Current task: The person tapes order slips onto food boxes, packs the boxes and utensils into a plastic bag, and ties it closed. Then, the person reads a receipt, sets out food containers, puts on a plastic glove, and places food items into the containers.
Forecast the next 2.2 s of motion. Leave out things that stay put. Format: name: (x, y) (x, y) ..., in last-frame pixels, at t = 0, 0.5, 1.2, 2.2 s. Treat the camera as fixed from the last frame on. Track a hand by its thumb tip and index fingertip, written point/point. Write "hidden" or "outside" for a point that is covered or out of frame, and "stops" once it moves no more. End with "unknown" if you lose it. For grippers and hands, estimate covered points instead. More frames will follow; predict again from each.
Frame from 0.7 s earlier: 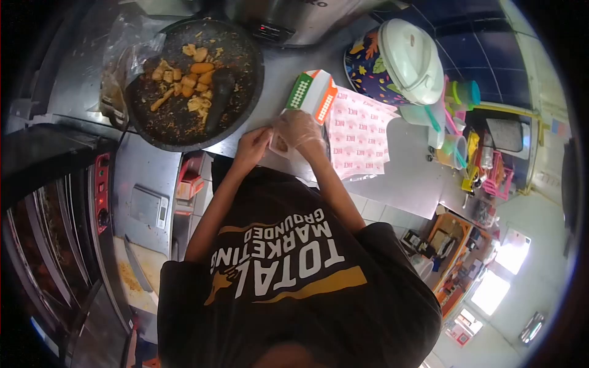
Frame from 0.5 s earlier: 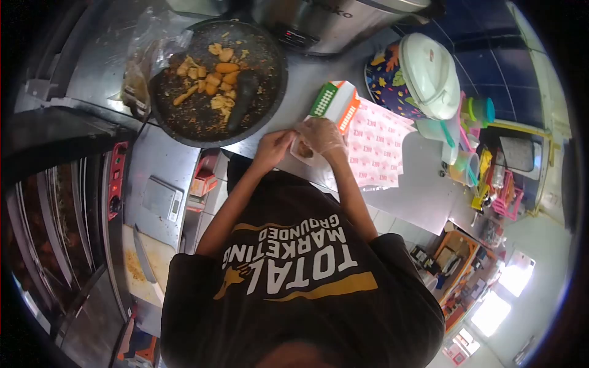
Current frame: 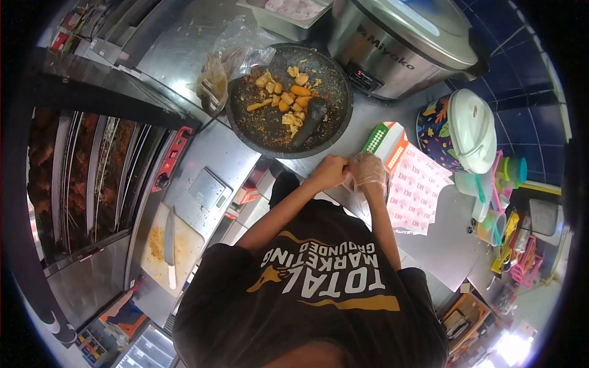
white, green and orange paper food box with fried chicken: (377, 156) (371, 153) (408, 180) (408, 176)
left hand: (347, 170)/(344, 170) (344, 177)/(337, 174) (333, 167)/(327, 170) (332, 172)/(329, 175)
right hand: (351, 163)/(356, 163) (352, 162)/(354, 165) (388, 187)/(397, 191) (346, 165)/(358, 167)

